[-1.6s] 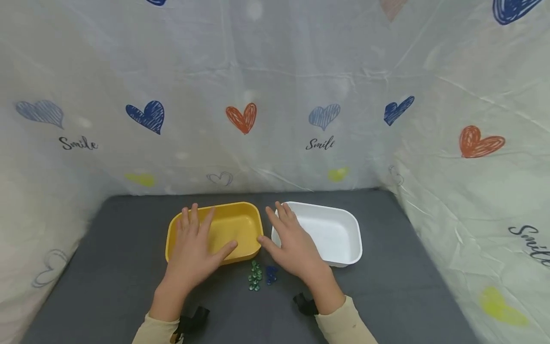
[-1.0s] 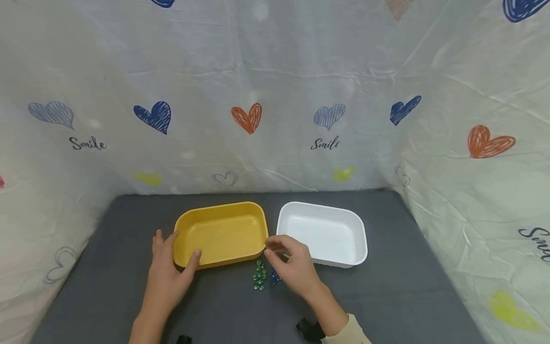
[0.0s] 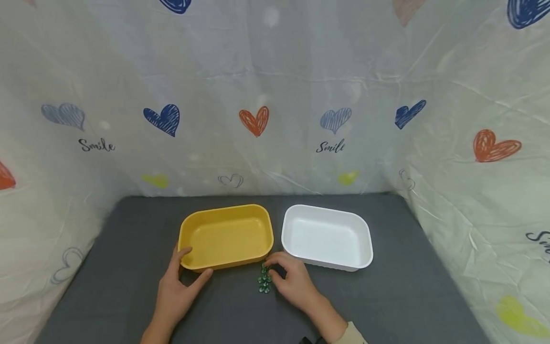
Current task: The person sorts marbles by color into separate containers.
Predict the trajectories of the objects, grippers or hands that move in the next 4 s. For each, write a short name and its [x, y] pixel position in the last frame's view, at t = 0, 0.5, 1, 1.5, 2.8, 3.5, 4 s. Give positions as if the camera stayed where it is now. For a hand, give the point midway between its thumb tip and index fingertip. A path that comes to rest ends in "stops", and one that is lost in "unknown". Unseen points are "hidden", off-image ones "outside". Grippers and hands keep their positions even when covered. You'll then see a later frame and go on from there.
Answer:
green glass marble: [264, 268] [265, 272] [265, 272] [265, 272] [259, 249] [253, 251] [201, 253]
right hand: [265, 270] [264, 271] [264, 272] [264, 271] [256, 251] stops

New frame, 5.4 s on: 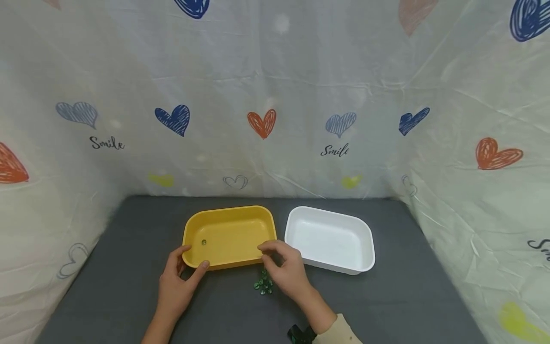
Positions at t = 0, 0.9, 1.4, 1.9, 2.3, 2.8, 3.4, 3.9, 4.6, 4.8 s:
green glass marble: hidden hidden [267, 282] [268, 282] [268, 282] [268, 280] [265, 275] [262, 262] [252, 237] [248, 236]
right hand: [259, 254] [268, 276] [266, 283] [265, 282] [265, 283] [266, 281] [264, 277] [259, 263] [248, 238] [247, 235]

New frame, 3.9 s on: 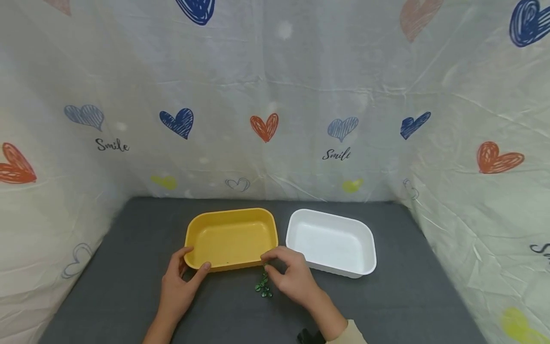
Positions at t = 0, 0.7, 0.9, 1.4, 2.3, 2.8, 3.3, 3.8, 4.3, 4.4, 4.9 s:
green glass marble: [264, 263] [254, 238] [251, 236] [235, 264] stops
right hand: [261, 265] [250, 240] [249, 237] [249, 236] [251, 239] [257, 257] [263, 277] [268, 286] [264, 293] stops

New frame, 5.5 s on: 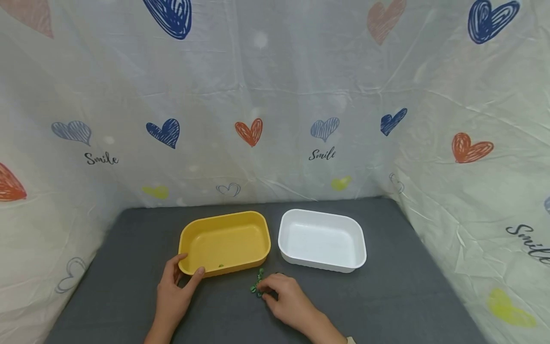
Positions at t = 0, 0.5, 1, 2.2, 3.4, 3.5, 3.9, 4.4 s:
green glass marble: [260, 291] [259, 283] [259, 267] [247, 240] [211, 263] stops
right hand: [256, 295] [257, 286] [256, 268] [246, 240] [248, 239] [248, 240] [249, 244] [254, 255]

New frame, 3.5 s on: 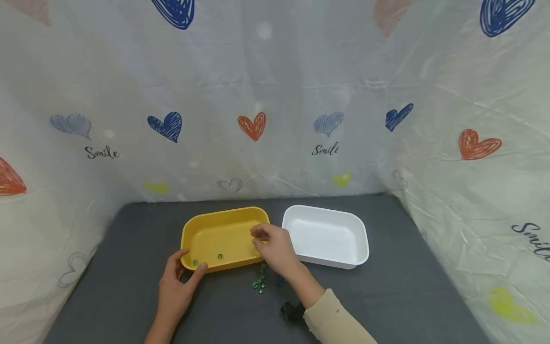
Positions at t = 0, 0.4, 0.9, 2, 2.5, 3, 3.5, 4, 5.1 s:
green glass marble: hidden hidden hidden [260, 283] [260, 283] [259, 283] [260, 283] [261, 279] [254, 247]
right hand: [250, 237] [252, 240] [256, 251] [257, 281] [257, 284] [256, 285] [257, 284] [258, 279] [251, 248]

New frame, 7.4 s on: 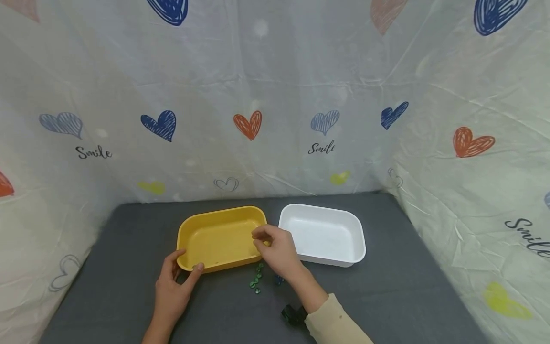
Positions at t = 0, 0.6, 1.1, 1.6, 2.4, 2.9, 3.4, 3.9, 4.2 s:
green glass marble: [261, 266] [261, 266] [261, 266] [261, 266] [260, 274] stops
right hand: [252, 239] [256, 248] [258, 265] [258, 269] [256, 273] stops

